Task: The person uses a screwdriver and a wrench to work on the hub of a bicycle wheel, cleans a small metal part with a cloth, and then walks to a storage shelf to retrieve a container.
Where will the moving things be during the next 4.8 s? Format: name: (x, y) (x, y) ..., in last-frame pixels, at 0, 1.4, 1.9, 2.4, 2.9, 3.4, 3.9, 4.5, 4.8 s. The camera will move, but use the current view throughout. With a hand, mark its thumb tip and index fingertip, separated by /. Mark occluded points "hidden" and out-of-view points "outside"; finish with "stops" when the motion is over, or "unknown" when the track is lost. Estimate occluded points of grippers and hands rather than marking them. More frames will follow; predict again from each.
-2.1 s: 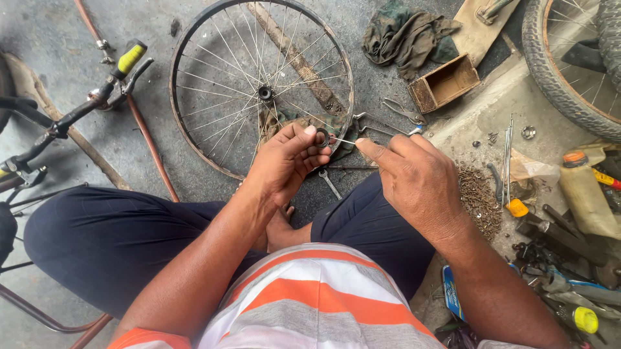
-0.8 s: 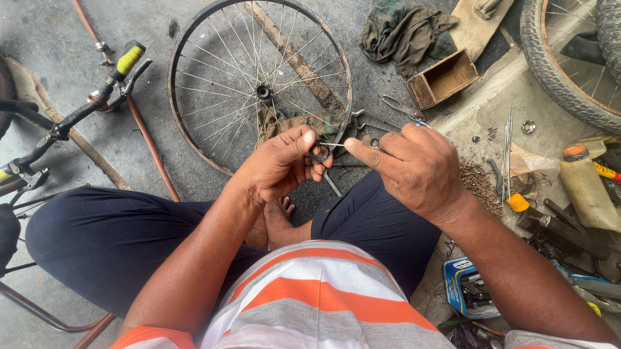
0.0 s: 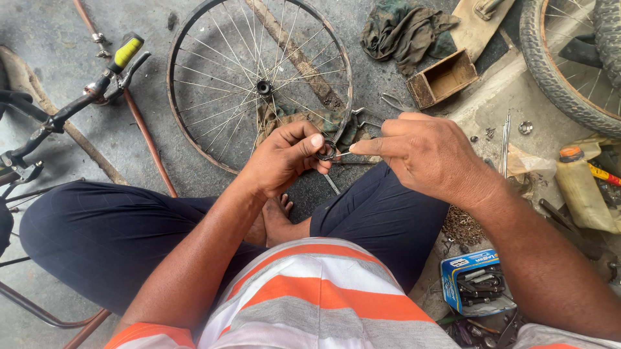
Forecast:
small metal bearing cup: (326, 151) (322, 142) (322, 143) (323, 147) (325, 148) (325, 153) (323, 148) (324, 140) (325, 138)
thin bent metal spoke: (343, 154) (348, 140) (340, 141) (334, 154) (334, 155) (330, 153) (327, 152) (419, 184) (424, 190)
right hand: (378, 151)/(358, 147) (380, 151)/(363, 135) (382, 149)/(347, 136) (372, 158)/(342, 148) (371, 159)/(343, 151) (362, 158)/(333, 152) (356, 159)/(332, 147) (354, 156)/(334, 135) (353, 155)/(339, 133)

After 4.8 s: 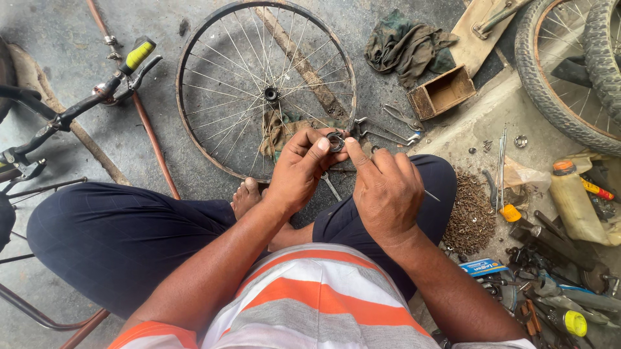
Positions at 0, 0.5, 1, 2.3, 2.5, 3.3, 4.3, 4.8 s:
small metal bearing cup: (335, 142) (331, 141) (322, 144) (324, 155) (322, 152) hidden hidden hidden
thin bent metal spoke: (431, 195) (426, 195) hidden (331, 160) (330, 157) (344, 177) (334, 147) (328, 149)
left hand: (324, 140)/(328, 146) (321, 139)/(322, 145) (308, 131)/(319, 142) (318, 133)/(322, 149) (313, 132)/(323, 143) (342, 168)/(335, 160) (322, 162)/(315, 162) (315, 164)/(310, 165)
right hand: (362, 160)/(350, 138) (360, 157)/(347, 137) (356, 157)/(341, 139) (362, 154)/(339, 156) (358, 154)/(336, 150) (338, 148)/(336, 147) (430, 101)/(422, 103) (478, 56)/(475, 53)

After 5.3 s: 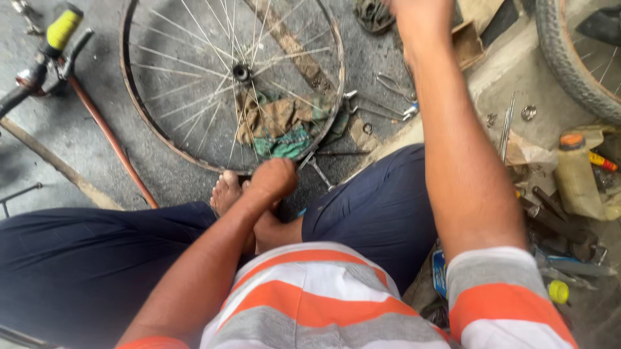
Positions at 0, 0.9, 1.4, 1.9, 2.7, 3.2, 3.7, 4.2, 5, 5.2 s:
small metal bearing cup: hidden hidden (308, 135) (310, 120) (315, 146) hidden hidden hidden hidden (313, 152)
thin bent metal spoke: (327, 135) (352, 127) (347, 141) (347, 141) hidden hidden hidden hidden hidden hidden
olive and dark green rag: (376, 14) (376, 14) (376, 14) (380, 39) (318, 124) (318, 139) (297, 139) (298, 135) (293, 129) (290, 127)
left hand: (295, 171)/(287, 171) (343, 145)/(335, 138) (298, 121)/(313, 125) (304, 122)/(311, 111) (313, 142)/(316, 146) (310, 152)/(296, 147) (316, 166)/(316, 158) (314, 159)/(312, 152) (312, 157)/(306, 151) (310, 156)/(302, 154)
right hand: outside (391, 68)/(394, 63) (390, 32)/outside (400, 38)/(406, 38) (348, 122)/(352, 115) (347, 131)/(352, 123) (326, 162)/(323, 147) (325, 151)/(326, 146) (318, 154)/(317, 145) (321, 150)/(320, 140)

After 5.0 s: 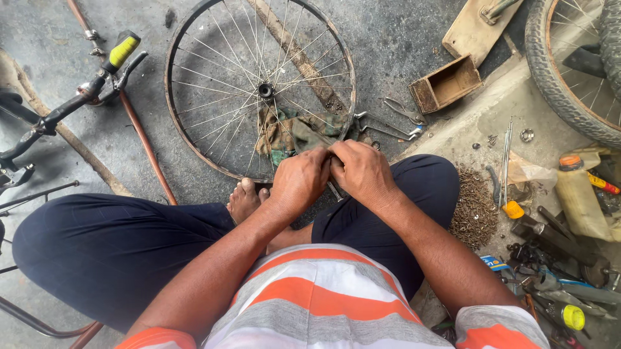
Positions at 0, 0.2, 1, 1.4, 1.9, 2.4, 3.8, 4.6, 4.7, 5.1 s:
small metal bearing cup: hidden (330, 157) (330, 152) (321, 150) hidden hidden hidden (317, 142) (320, 146) (326, 151)
olive and dark green rag: (312, 136) (310, 135) (316, 132) (337, 150) (312, 134) (318, 132) (316, 134) (331, 144) (330, 149) (319, 135)
left hand: (328, 161)/(323, 157) (327, 160)/(320, 158) (327, 158)/(319, 156) (317, 146)/(317, 152) (324, 161)/(318, 155) (320, 151)/(317, 148) (321, 159)/(317, 153) (314, 142)/(311, 143) (316, 146)/(310, 146) (319, 155)/(315, 155)
right hand: (333, 158)/(333, 151) (336, 157)/(335, 149) (332, 153)/(330, 149) (357, 142)/(351, 138) (328, 157)/(330, 150) (332, 154)/(327, 154) (329, 156)/(331, 148) (346, 145)/(348, 122) (335, 151)/(336, 128) (327, 155)/(323, 152)

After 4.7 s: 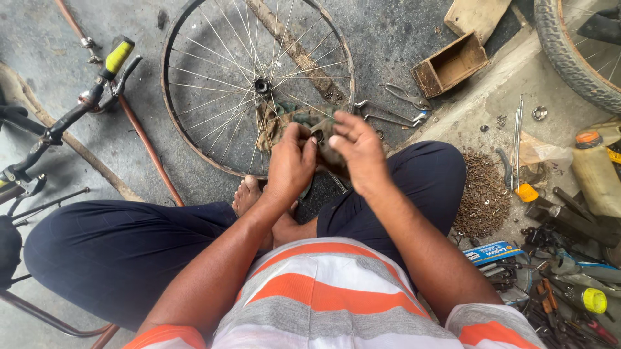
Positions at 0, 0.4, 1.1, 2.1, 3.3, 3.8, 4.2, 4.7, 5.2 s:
olive and dark green rag: (328, 141) (316, 126) (329, 138) (320, 135) (312, 124) (323, 144) (328, 153) (323, 130) (325, 131)
left hand: (313, 138)/(307, 138) (317, 147)/(313, 147) (312, 145)/(315, 148) (312, 140)/(311, 139) (316, 151)/(313, 145) (307, 135)/(308, 130) (308, 137)/(306, 135) (321, 149)/(322, 152) (311, 141)/(310, 136)
right hand: (333, 142)/(333, 118) (326, 146)/(322, 144) (349, 127)/(343, 117) (335, 146)/(330, 144) (327, 144)/(329, 142) (342, 140)/(337, 134) (339, 131)/(333, 130) (321, 137)/(334, 140) (342, 127)/(339, 129)

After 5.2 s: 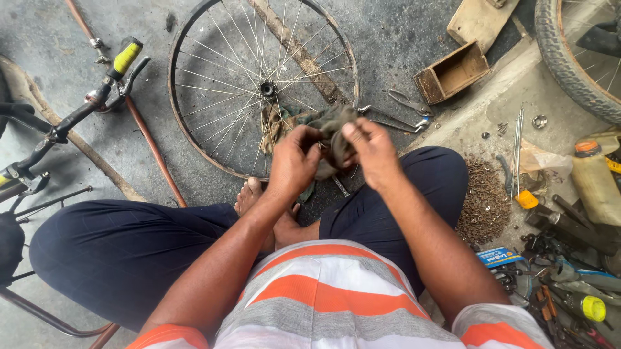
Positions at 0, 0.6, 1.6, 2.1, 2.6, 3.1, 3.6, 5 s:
small metal bearing cup: (324, 147) (322, 142) (370, 121) (384, 115) stops
olive and dark green rag: (332, 134) (335, 125) (412, 56) (417, 51) (422, 38) (373, 87) (354, 103) (367, 117)
small dark metal ring: (383, 139) (383, 139) (383, 139) hidden hidden hidden (323, 143) (324, 148)
left hand: (318, 143)/(317, 138) (316, 141)/(319, 136) (380, 116)/(385, 113) (377, 141)/(375, 138) (348, 92)/(345, 88) (313, 127)/(315, 126) (324, 149)/(322, 139) (322, 150)/(318, 150)
right hand: (348, 130)/(345, 132) (335, 143)/(335, 133) (475, 47)/(477, 53) (463, 36)/(463, 48) (378, 51)/(379, 41) (358, 116)/(357, 110) (331, 144)/(332, 133) (320, 148)/(322, 141)

